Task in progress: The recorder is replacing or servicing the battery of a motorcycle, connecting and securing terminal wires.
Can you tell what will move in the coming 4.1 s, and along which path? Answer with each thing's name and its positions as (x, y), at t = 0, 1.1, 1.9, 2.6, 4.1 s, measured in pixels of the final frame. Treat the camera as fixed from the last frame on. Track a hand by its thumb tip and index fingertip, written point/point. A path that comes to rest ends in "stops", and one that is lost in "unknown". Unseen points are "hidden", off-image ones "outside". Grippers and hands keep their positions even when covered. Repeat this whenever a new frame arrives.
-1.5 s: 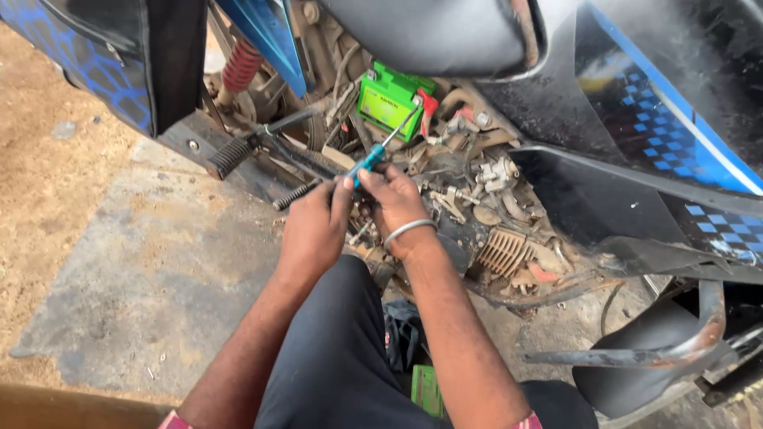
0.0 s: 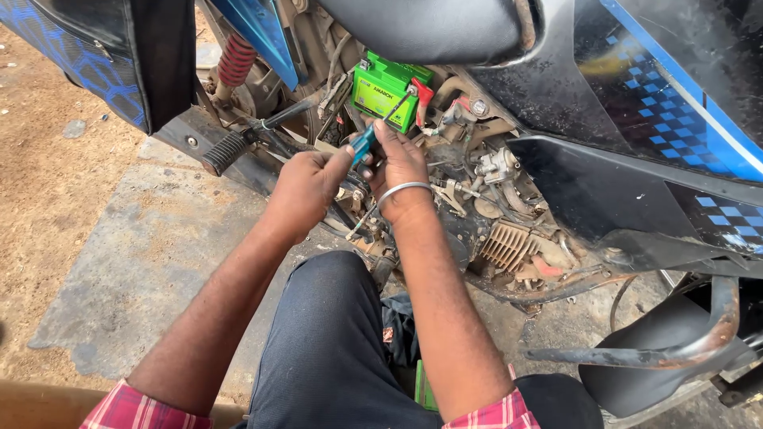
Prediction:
left hand: (348, 148)/(341, 185) (355, 162)/(335, 169) (347, 153)/(324, 156) (353, 162)/(333, 146) (367, 157)/(374, 122)
right hand: (381, 122)/(369, 124) (388, 116)/(368, 106) (381, 122)/(359, 114) (380, 117)/(362, 122) (392, 112)/(379, 129)

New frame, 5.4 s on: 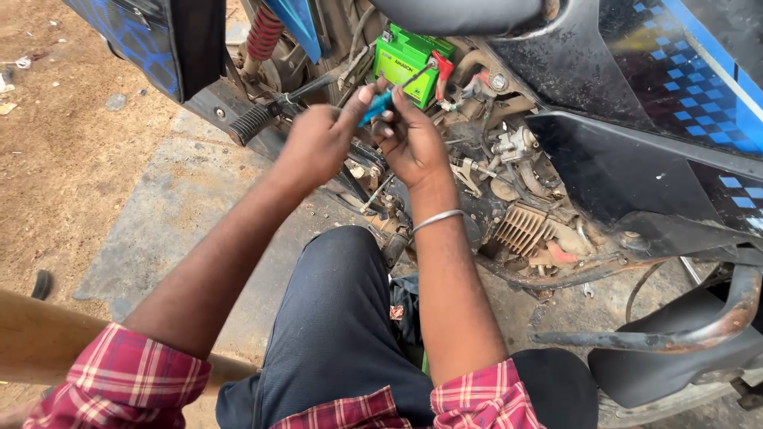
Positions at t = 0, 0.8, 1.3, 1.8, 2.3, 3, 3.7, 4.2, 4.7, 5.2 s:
blue-handled screwdriver: (391, 95) (393, 102) (387, 87) (396, 92) (394, 94) (398, 86) (394, 104) (388, 90) (390, 89) (376, 91)
left hand: (376, 100)/(358, 125) (379, 120)/(373, 94) (376, 98)/(366, 93) (384, 117)/(380, 93) (384, 131)/(358, 113) (372, 118)/(357, 108) (375, 128)/(355, 123) (373, 114)/(356, 113) (399, 99)/(361, 91) (344, 52)/(322, 72)
right hand: (402, 87)/(383, 86) (433, 71)/(440, 72) (429, 75)/(439, 75) (424, 70)/(412, 74) (418, 67)/(405, 81) (428, 64)/(415, 69) (413, 80)/(394, 92) (394, 193)/(389, 199) (403, 115)/(377, 120) (396, 64)/(378, 73)

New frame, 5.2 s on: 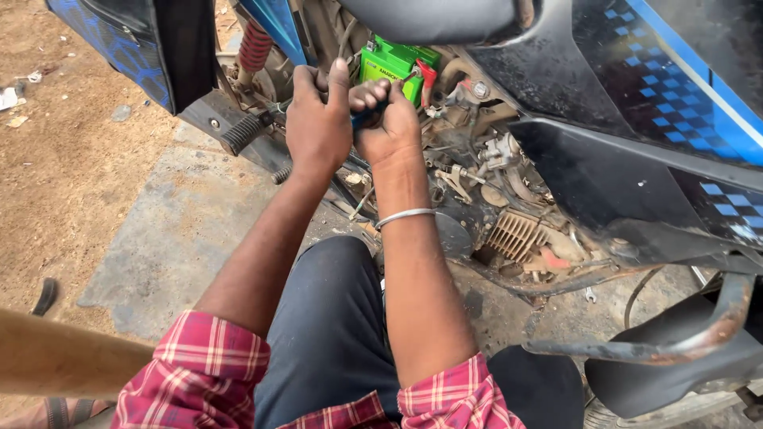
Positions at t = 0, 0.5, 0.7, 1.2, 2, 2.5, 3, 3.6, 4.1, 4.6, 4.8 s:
blue-handled screwdriver: (381, 104) (390, 102) (390, 100) (398, 105) (415, 201) (440, 79) (439, 64) (483, 74) (479, 83) (471, 80) (405, 68)
thin wire with metal terminal: (361, 204) (361, 204) (361, 204) (368, 205) (378, 206) (390, 86) (396, 71) (429, 54) (430, 63) (423, 63) (371, 71)
left hand: (345, 67)/(325, 87) (353, 75)/(321, 66) (353, 76)/(323, 67) (371, 90)/(338, 61) (373, 218)/(369, 208) (365, 88)/(359, 77) (361, 65)/(366, 57) (375, 50)/(362, 45) (385, 46)/(370, 40) (346, 44)/(356, 39) (334, 44)/(327, 44)
right hand: (403, 75)/(384, 85) (407, 89)/(381, 89) (409, 85)/(387, 97) (418, 92)/(399, 108) (397, 200)/(397, 173) (418, 99)/(427, 94) (421, 84)/(432, 84) (455, 79)/(458, 82) (449, 88)/(455, 89) (440, 89)/(445, 90) (401, 82)/(409, 75)

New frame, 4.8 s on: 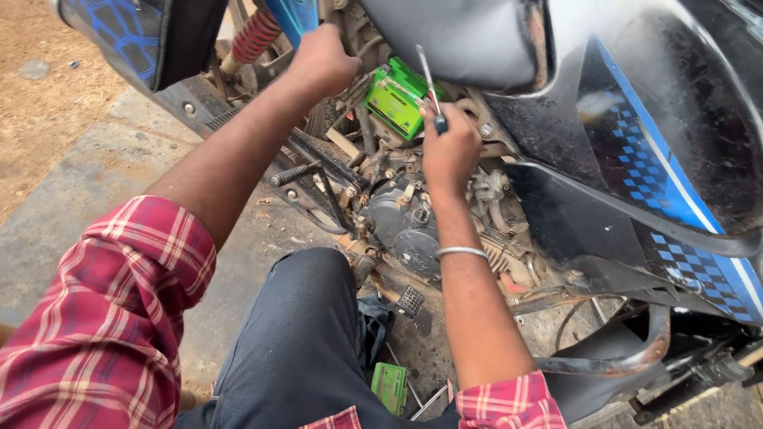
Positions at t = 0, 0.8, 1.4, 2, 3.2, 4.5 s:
left hand: (357, 58)/(348, 55) (377, 70)/(378, 69) (385, 76)/(384, 67) (390, 80)/(383, 73) (383, 77)/(386, 72) (396, 74)/(394, 71)

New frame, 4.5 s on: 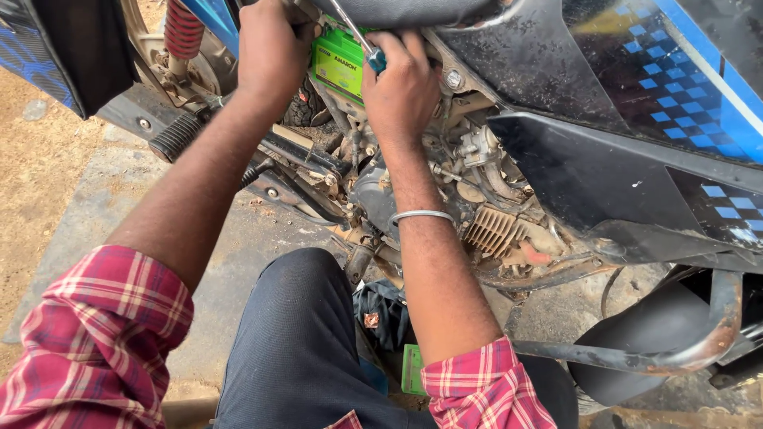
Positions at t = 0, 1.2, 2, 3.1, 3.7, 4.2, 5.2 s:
blue-handled screwdriver: (361, 38) (327, 131) (255, 107) (274, 104) (277, 86) (262, 69) (270, 79)
thin wire with metal terminal: (346, 31) (377, 60) stops
left hand: (315, 24)/(311, 21) (280, 124)/(263, 123) (229, 126)/(224, 103) (254, 147)/(246, 120) (260, 104)/(248, 104) (269, 85)/(255, 66) (253, 98)/(271, 69)
right hand: (370, 56)/(373, 39) (328, 126)/(315, 123) (265, 78)/(274, 90) (277, 61)/(272, 83) (294, 62)/(272, 78) (364, 243)/(361, 239) (425, 222)/(429, 216)

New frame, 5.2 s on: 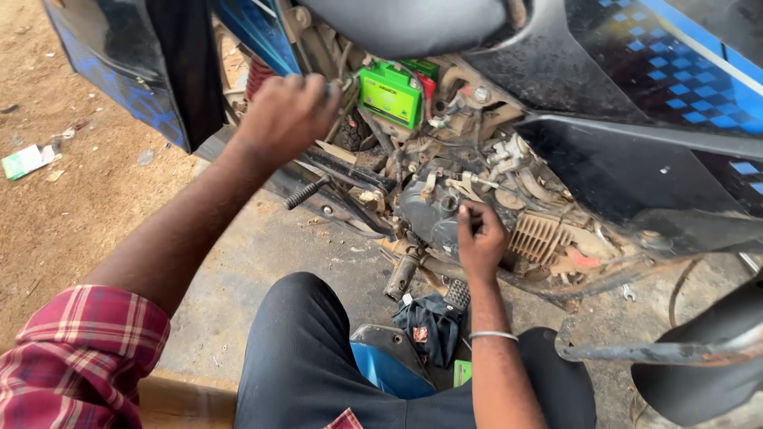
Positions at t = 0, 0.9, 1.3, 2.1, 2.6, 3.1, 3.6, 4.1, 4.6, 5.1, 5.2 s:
blue-handled screwdriver: (331, 87) (323, 88) (319, 88) (321, 85) (317, 90) (323, 100) (328, 95) (330, 96) (328, 100) (339, 95) (338, 92)
left hand: (319, 102)/(332, 79) (290, 95)/(293, 110) (301, 98)/(294, 99) (306, 98)/(309, 79) (300, 108)/(298, 95) (308, 113)/(299, 97) (313, 89)/(311, 103) (327, 106)/(320, 92) (328, 92)/(320, 98) (324, 111)/(341, 90) (322, 105)/(338, 86)
right hand: (463, 209)/(466, 204) (334, 76)/(318, 78) (328, 76)/(325, 87) (328, 77)/(318, 90) (323, 80)/(315, 91) (324, 83)/(320, 95) (401, 76)/(403, 68) (404, 80)/(405, 70) (410, 75)/(406, 68) (397, 81)/(400, 74) (387, 89)/(390, 86)

